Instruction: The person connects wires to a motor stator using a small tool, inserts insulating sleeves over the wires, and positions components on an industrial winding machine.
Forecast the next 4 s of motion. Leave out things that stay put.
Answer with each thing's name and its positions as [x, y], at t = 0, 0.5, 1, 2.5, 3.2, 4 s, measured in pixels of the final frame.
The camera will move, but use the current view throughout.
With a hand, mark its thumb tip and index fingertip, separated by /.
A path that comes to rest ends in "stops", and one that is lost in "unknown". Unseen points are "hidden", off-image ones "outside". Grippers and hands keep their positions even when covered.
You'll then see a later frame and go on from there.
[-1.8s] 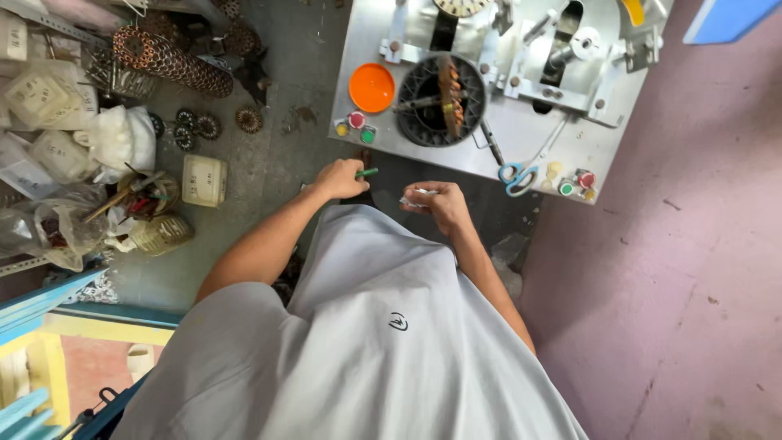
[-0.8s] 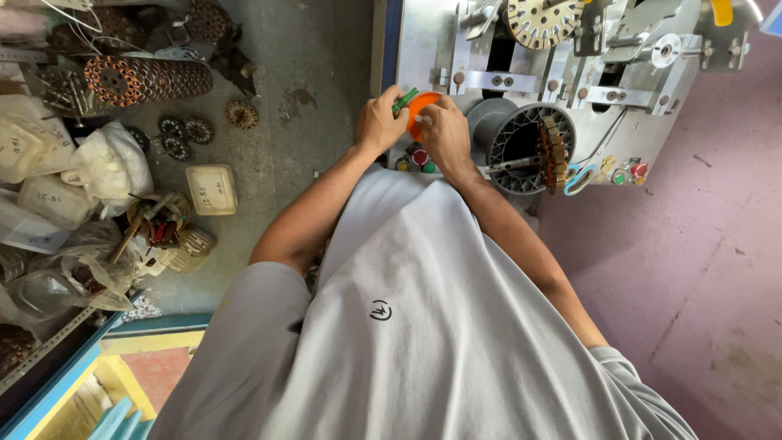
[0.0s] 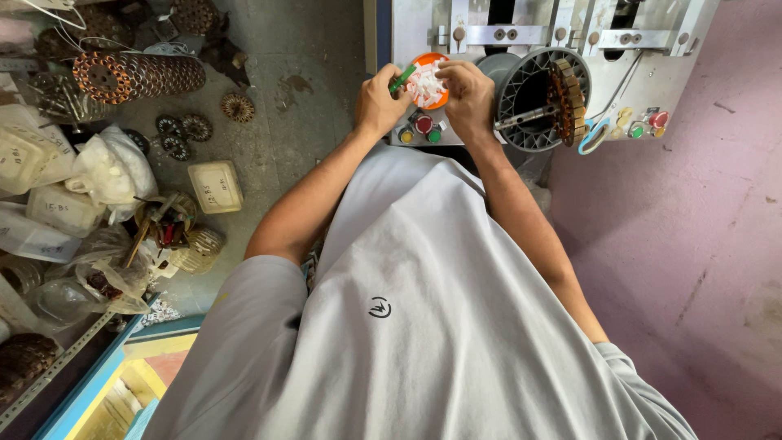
green-handled screwdriver: [402, 78] [400, 89] [436, 110] [614, 158] [584, 73] [516, 15]
copper-wound stator with shaft: [567, 103] [567, 103] [567, 103] [567, 103] [580, 106] [590, 104]
small white insulating sleeve: hidden hidden [462, 130] [627, 167] [624, 110] [642, 74]
left hand: [411, 90]/[400, 82] [408, 96]/[400, 94] [447, 129]/[443, 116] [620, 159]/[626, 149] [609, 148]/[603, 45] [553, 18]/[528, 12]
right hand: [451, 83]/[439, 73] [451, 124]/[444, 118] [462, 136]/[462, 130] [631, 160]/[638, 151] [627, 117]/[639, 107] [649, 74]/[647, 71]

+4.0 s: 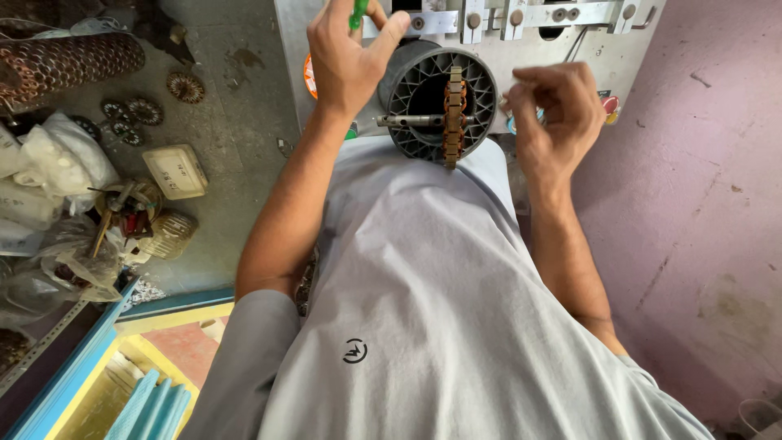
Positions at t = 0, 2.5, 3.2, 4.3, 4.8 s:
green-handled screwdriver: [359, 12] hidden [432, 106] [424, 97] [422, 95]
small white insulating sleeve: [511, 82] hidden [465, 131] [457, 122] [458, 125]
left hand: [404, 14]/[376, 6] outside [437, 128]/[453, 87] [441, 121]/[455, 94] [444, 120]/[451, 91]
right hand: [519, 81]/[515, 79] [485, 8]/outside [467, 134]/[477, 130] [464, 127]/[464, 118] [461, 131]/[464, 131]

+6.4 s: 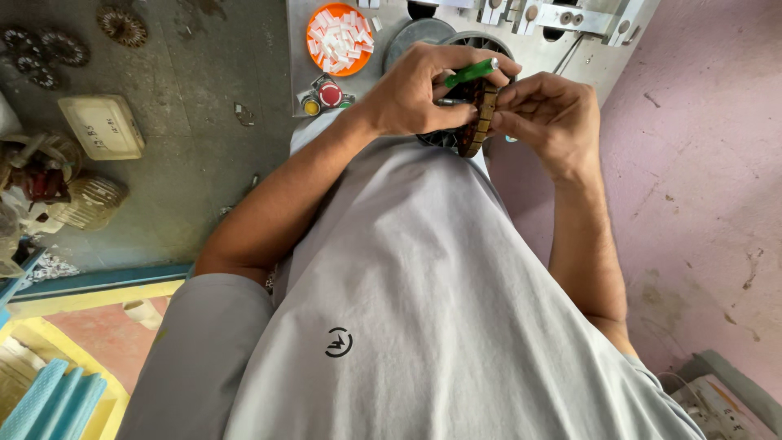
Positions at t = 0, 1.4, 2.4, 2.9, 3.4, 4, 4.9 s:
green-handled screwdriver: [468, 73] [582, 164] [551, 166] [579, 122] [562, 139] [667, 149] [537, 182]
copper-wound stator with shaft: [480, 117] [490, 122] [492, 121] [494, 121] [502, 115] [504, 103] [504, 103]
left hand: [473, 108]/[511, 61] [486, 166]/[550, 81] [490, 113]/[529, 93] [498, 112]/[523, 94] [496, 99]/[518, 69] [338, 50]/[332, 35] [469, 155]/[474, 152]
right hand: [497, 115]/[505, 101] [540, 144]/[622, 156] [524, 137]/[560, 158] [539, 106]/[595, 107] [534, 121]/[578, 131] [618, 122]/[700, 137] [484, 158]/[506, 150]

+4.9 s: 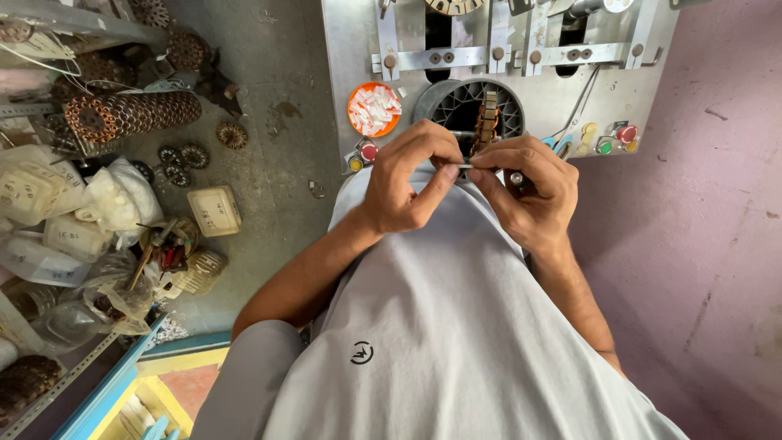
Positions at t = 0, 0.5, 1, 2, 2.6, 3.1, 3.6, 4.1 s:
green-handled screwdriver: [517, 181] [520, 183] [532, 171] [506, 172] [534, 131] [531, 123] [567, 157] [524, 181]
copper-wound stator with shaft: [486, 122] [486, 122] [486, 122] [487, 136] [482, 141] [482, 136] [486, 138] [489, 143]
small white insulating sleeve: [463, 165] [479, 175] [502, 154] [498, 139] hidden hidden hidden hidden
left hand: [450, 166]/[452, 162] [467, 170]/[474, 166] [483, 152]/[482, 145] [479, 136]/[503, 117] [479, 145]/[499, 120] [476, 161]/[505, 100] [479, 171]/[510, 103] [481, 148]/[504, 119]
right hand: [468, 168]/[482, 157] [487, 177]/[494, 169] [509, 154]/[520, 153] [497, 149]/[499, 137] [493, 140]/[502, 127] [508, 135]/[521, 101] [540, 147]/[587, 147] [507, 167]/[541, 193]

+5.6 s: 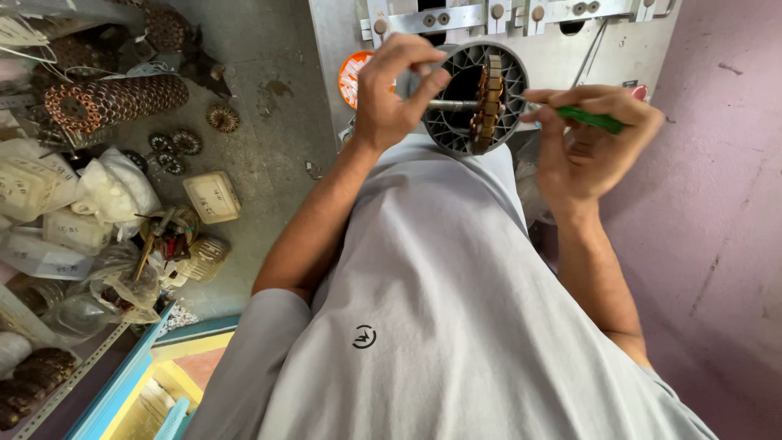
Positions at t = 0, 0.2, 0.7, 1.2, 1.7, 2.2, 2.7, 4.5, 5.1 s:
green-handled screwdriver: [584, 117] [649, 112] [620, 126] [538, 151] [535, 139] [564, 132] [569, 136] [544, 138] [522, 143]
small white insulating sleeve: hidden hidden hidden [484, 122] [498, 133] [528, 112] [524, 112] [507, 108] [497, 103]
left hand: [436, 73]/[435, 59] [391, 60]/[384, 54] [401, 55]/[394, 58] [477, 129]/[477, 120] [495, 127]/[490, 119] outside [471, 2]/outside outside [476, 111]/[502, 73]
right hand: [557, 100]/[594, 105] [611, 94]/[653, 97] [620, 101]/[619, 90] [488, 125]/[499, 117] [505, 125]/[517, 119] [529, 120]/[542, 111] [523, 119]/[536, 113] [510, 115]/[520, 107] [497, 110]/[505, 106]

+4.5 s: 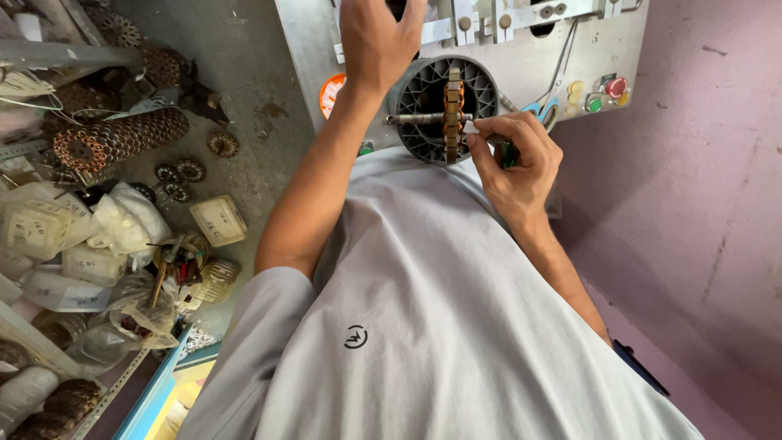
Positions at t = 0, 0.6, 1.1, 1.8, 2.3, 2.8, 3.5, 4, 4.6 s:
green-handled screwdriver: [508, 153] [488, 158] [499, 125] [504, 104] [505, 104] [492, 103] [537, 135] [493, 161] [504, 144]
copper-wound stator with shaft: [453, 115] [447, 124] [443, 127] [431, 132] [432, 127] [441, 127] [455, 131] [459, 125] [459, 124]
left hand: outside [443, 131]/[461, 95] [445, 123]/[458, 97] [438, 131]/[456, 97] [436, 131]/[454, 97] [443, 128]/[457, 86] [474, 168]/[475, 79] [454, 131]/[470, 93] [455, 129]/[467, 94]
right hand: [474, 133]/[481, 125] [463, 128]/[467, 125] [467, 127]/[469, 117] [459, 118]/[469, 108] [460, 122]/[471, 107] [462, 130]/[473, 108] [505, 134]/[558, 124] [477, 150]/[508, 174] [485, 137]/[518, 152]

